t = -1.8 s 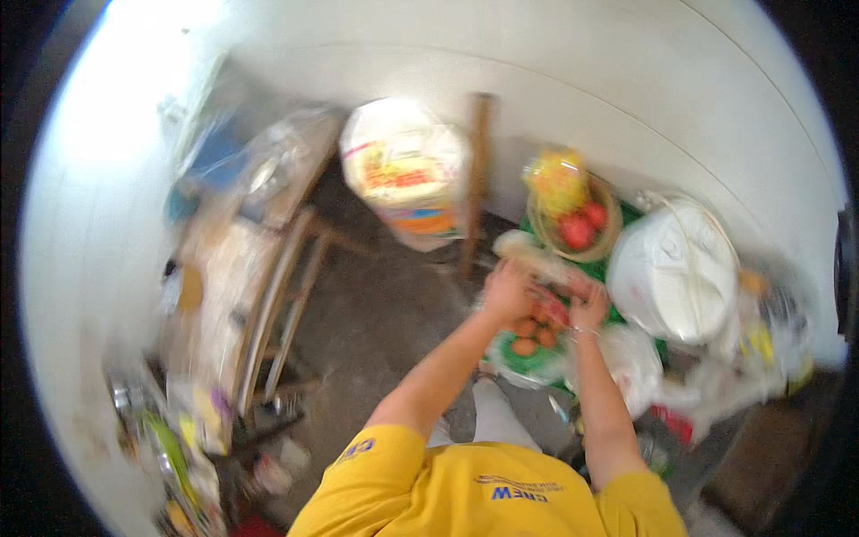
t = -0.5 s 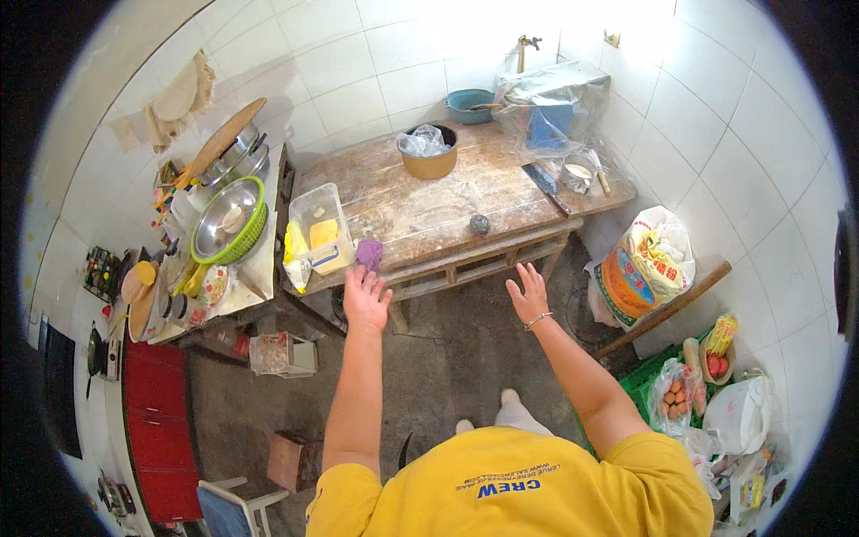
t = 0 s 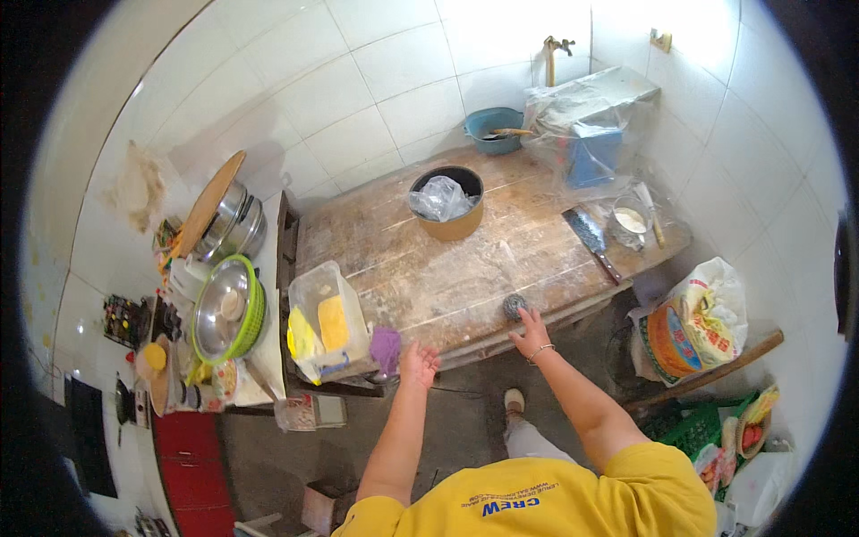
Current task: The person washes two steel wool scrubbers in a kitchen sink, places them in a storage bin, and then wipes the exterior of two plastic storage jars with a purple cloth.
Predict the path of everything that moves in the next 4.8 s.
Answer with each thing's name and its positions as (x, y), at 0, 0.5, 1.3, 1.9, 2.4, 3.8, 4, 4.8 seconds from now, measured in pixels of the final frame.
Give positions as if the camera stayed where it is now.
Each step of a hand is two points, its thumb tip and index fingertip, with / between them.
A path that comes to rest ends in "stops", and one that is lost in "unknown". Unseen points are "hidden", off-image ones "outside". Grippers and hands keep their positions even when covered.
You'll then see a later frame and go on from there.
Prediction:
gold pot with black interior: (447, 203) (447, 193) (504, 252) (562, 404) (571, 535) (630, 525) (647, 511) (647, 506)
dark steel wool scrubber: (514, 306) (526, 286) (561, 390) (585, 483) hidden outside outside (609, 521)
crumpled clear plastic bag: (438, 200) (439, 193) (475, 264) (595, 452) (585, 523) (635, 530) (650, 514) (649, 507)
left hand: (416, 339)/(421, 341) (433, 232)/(431, 238) (470, 289)/(467, 282) (518, 396)/(503, 388) (532, 500)/(528, 493) (608, 502)/(609, 496) (622, 495)/(624, 489) (622, 494)/(620, 490)
right hand: (510, 333)/(519, 308) (522, 302)/(526, 284) (493, 317)/(526, 281) (611, 475)/(607, 469) (536, 502)/(543, 499) outside outside (617, 517)/(615, 516)

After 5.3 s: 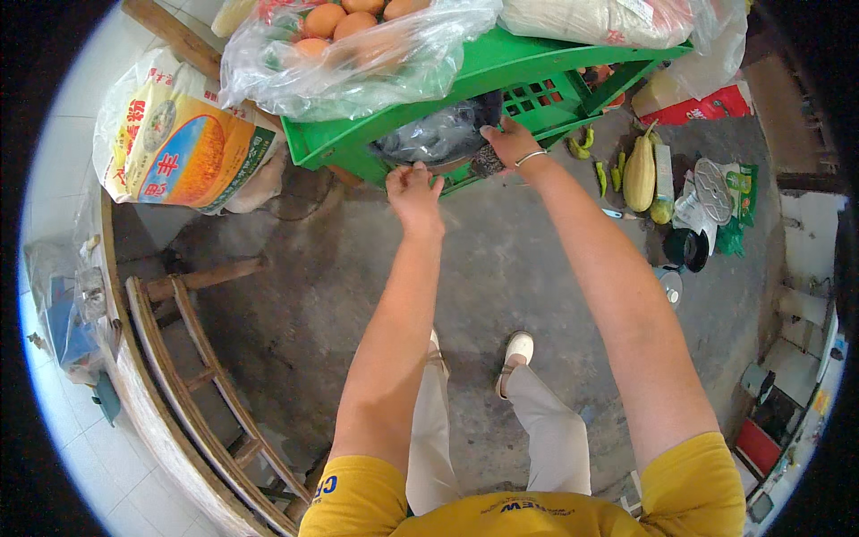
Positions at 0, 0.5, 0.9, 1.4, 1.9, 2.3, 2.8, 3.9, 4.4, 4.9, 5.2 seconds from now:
dark steel wool scrubber: (487, 161) (526, 227) (552, 257) (501, 291) (623, 456) (782, 480) hidden (767, 339) (752, 307) (711, 301) (708, 308)
crumpled clear plastic bag: (429, 137) (430, 119) stops
left hand: (420, 168)/(410, 167) (445, 184)/(439, 182) (425, 320)/(428, 313) (479, 311)/(475, 280) (558, 463)/(589, 426) unknown
right hand: (481, 126)/(493, 122) (532, 190)/(525, 199) (585, 238)/(546, 235) (507, 314)/(505, 269) (662, 455)/(696, 447) unknown

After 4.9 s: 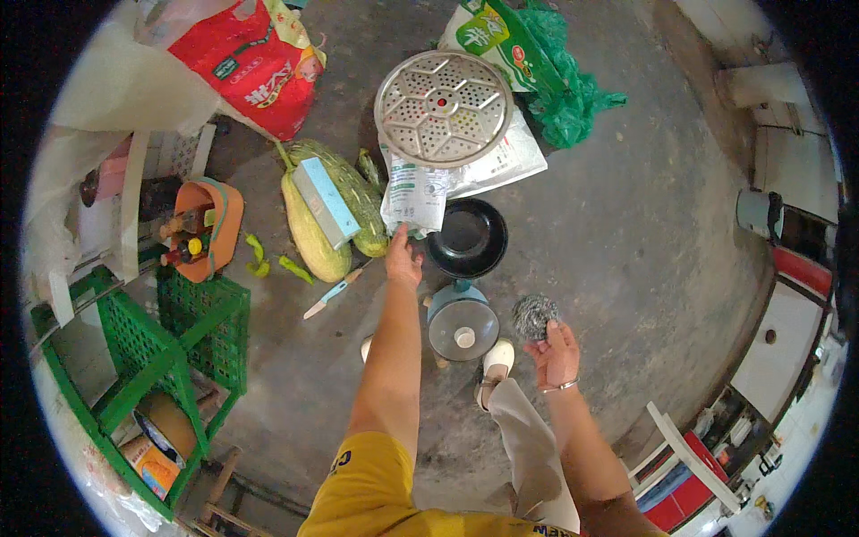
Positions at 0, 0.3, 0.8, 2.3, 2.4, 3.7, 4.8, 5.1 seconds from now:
dark steel wool scrubber: (536, 318) (531, 334) (546, 409) hidden hidden hidden hidden hidden
white and green printed plastic package: (416, 196) (412, 202) (345, 305) hidden hidden hidden hidden hidden
left hand: (402, 229)/(402, 226) (385, 238)/(385, 236) (304, 284)/(307, 265) outside outside outside unknown
right hand: (552, 321)/(548, 319) (547, 337)/(545, 331) (573, 403)/(563, 383) outside outside unknown

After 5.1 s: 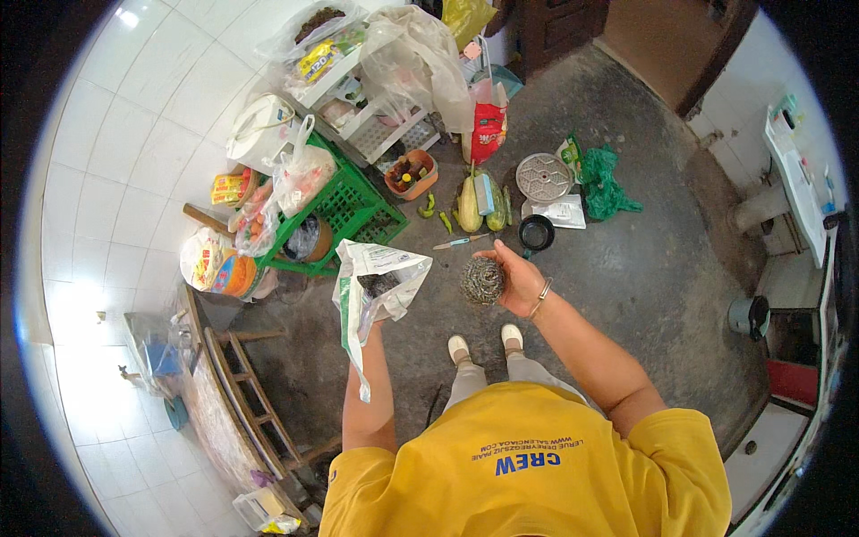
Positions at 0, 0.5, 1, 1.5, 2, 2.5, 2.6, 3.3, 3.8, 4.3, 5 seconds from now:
dark steel wool scrubber: (483, 281) (487, 306) (475, 295) (486, 282) (509, 261) (511, 241) (509, 242) (516, 257) (542, 282) (534, 281) (514, 279)
white and green printed plastic package: (377, 285) (378, 276) (378, 286) (434, 235) (448, 231) (453, 212) (455, 199) (439, 213) (457, 229) (451, 234) (426, 227)
bunch of shiny steel wool scrubbers: (377, 283) (369, 277) (370, 286) (416, 257) (443, 256) (445, 238) (445, 228) (442, 215) (460, 229) (469, 240) (443, 229)
left hand: (347, 266)/(357, 255) (356, 278)/(368, 266) (361, 288)/(375, 271) (394, 286)/(398, 271) (406, 264)/(408, 259) (405, 253)/(400, 248) (396, 252)/(388, 250) (405, 250)/(400, 241) (387, 247)/(401, 246) (388, 248)/(400, 248) (324, 266)/(359, 237)
right hand: (499, 241)/(477, 257) (477, 256)/(475, 271) (468, 250)/(464, 263) (460, 252)/(457, 246) (470, 239)/(467, 235) (485, 204)/(482, 207) (485, 198)/(479, 199) (491, 218)/(488, 204) (518, 250)/(526, 254) (519, 249)/(518, 239) (504, 237)/(498, 237)

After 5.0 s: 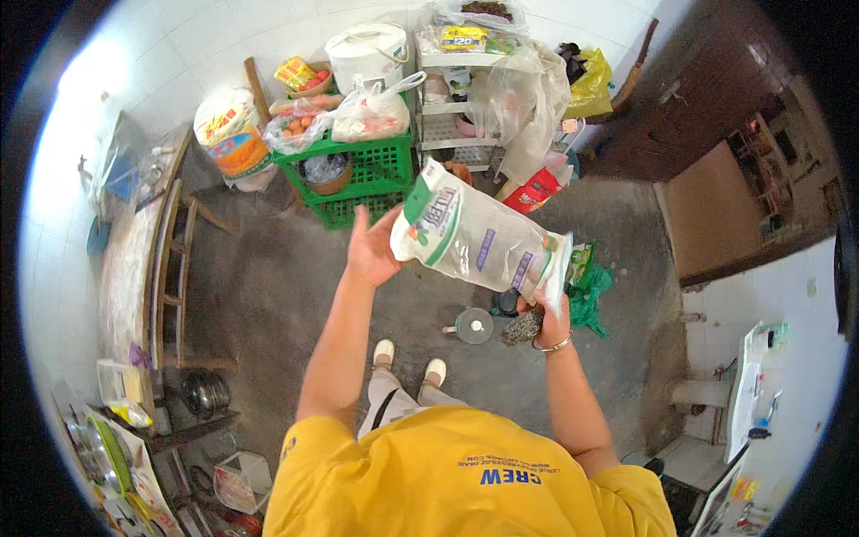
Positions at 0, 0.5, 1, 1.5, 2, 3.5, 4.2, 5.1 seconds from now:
dark steel wool scrubber: (521, 328) (491, 317) (478, 321) (470, 318) (496, 344) (496, 345) (495, 335) (515, 304)
white and green printed plastic package: (479, 239) (441, 221) (429, 216) (434, 222) (376, 222) (440, 244) stops
bunch of shiny steel wool scrubbers: (494, 251) (479, 240) (482, 256) (479, 262) (489, 299) (475, 276) (465, 273) (447, 274)
left hand: (365, 206)/(412, 204) (387, 211)/(425, 194) (423, 224)/(432, 211) (432, 236)/(446, 221) (376, 226)/(400, 213) (465, 275)/(462, 257) (459, 286)/(456, 250) (435, 285)/(445, 246)
right hand: (535, 290)/(529, 287) (514, 270)/(510, 259) (491, 270)/(489, 257) (479, 265)/(477, 252) (500, 303)/(484, 299) (509, 282)/(481, 293) (494, 293)/(494, 293) (559, 262)/(529, 264)

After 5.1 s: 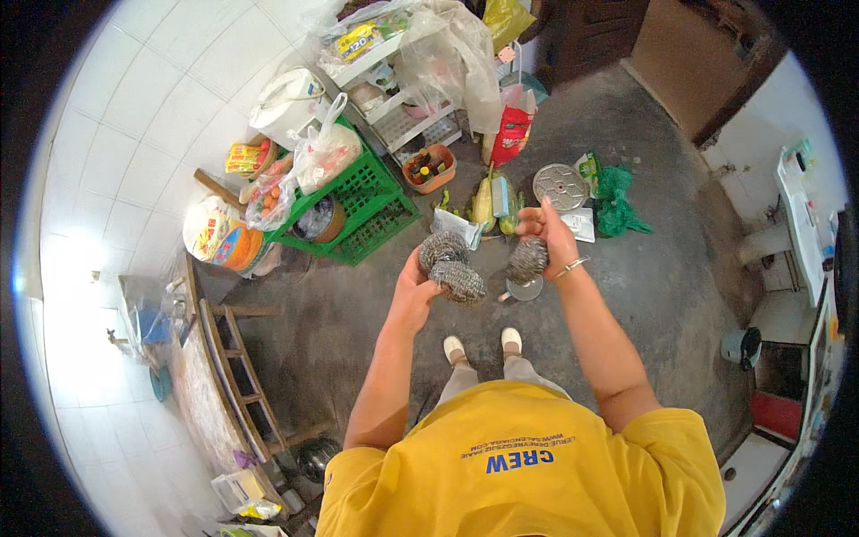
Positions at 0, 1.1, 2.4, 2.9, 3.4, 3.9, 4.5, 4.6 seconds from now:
dark steel wool scrubber: (528, 259) (432, 252) (458, 302) (493, 295) (516, 275) (465, 321) (467, 318) (472, 315)
bunch of shiny steel wool scrubbers: (450, 266) (387, 263) (429, 267) (462, 261) (475, 251) (446, 282) (442, 279) (449, 278)
left hand: (442, 281)/(436, 241) (372, 277)/(386, 245) (425, 269)/(420, 250) (454, 268)/(458, 247) (460, 256)/(462, 239) (439, 287)/(446, 267) (429, 267)/(452, 255) (439, 269)/(455, 257)
right hand: (549, 198)/(522, 214) (443, 257)/(440, 230) (445, 283)/(451, 273) (471, 274)/(478, 246) (504, 250)/(509, 243) (442, 301)/(461, 268) (453, 289)/(453, 274) (457, 286)/(457, 274)

